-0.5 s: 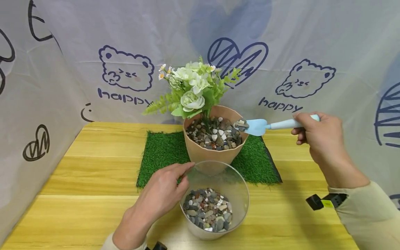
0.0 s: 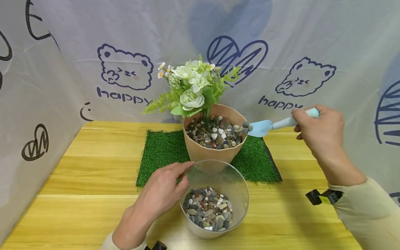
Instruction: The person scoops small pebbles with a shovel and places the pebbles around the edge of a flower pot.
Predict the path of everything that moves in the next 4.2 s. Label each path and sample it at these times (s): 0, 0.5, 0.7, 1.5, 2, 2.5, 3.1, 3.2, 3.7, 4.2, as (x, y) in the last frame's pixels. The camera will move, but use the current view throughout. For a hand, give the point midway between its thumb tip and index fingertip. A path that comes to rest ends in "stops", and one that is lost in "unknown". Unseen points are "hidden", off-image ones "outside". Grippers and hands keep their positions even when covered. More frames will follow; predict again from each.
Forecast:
light blue garden shovel: (273, 126) (271, 124) (268, 123) (237, 173) (214, 191) (217, 205) (228, 189) (229, 192) (226, 199) (225, 203)
right hand: (290, 115) (286, 114) (281, 115) (252, 158) (221, 184) (222, 197) (233, 185) (231, 188) (227, 190) (225, 194)

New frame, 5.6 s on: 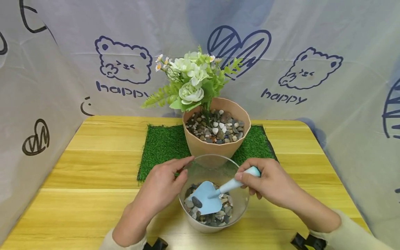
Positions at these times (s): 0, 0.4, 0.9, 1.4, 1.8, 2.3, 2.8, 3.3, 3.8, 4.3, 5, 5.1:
light blue garden shovel: (219, 192) (224, 182) (214, 189) (213, 196) (216, 182) (217, 194) (218, 202) (220, 200) (226, 194) (234, 183) (260, 124) (258, 118)
scoop of small pebbles: hidden hidden hidden hidden hidden hidden hidden (201, 214) (199, 205) (206, 192) (232, 122) (231, 117)
right hand: (233, 175) (229, 176) (219, 183) (220, 189) (221, 179) (220, 189) (224, 191) (235, 183) (244, 176) (253, 167) (279, 118) (276, 112)

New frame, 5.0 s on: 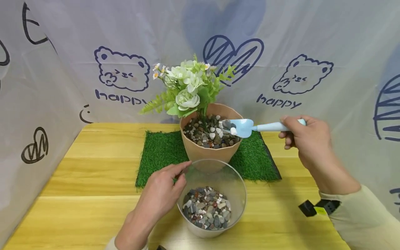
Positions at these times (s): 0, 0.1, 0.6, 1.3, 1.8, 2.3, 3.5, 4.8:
light blue garden shovel: (256, 128) (254, 122) (242, 115) (252, 123) (253, 121) (268, 116) (286, 160) (250, 198)
scoop of small pebbles: (228, 127) (227, 122) (222, 119) hidden hidden hidden hidden hidden
right hand: (274, 122) (270, 117) (252, 109) (267, 115) (267, 116) (288, 110) (298, 156) (253, 213)

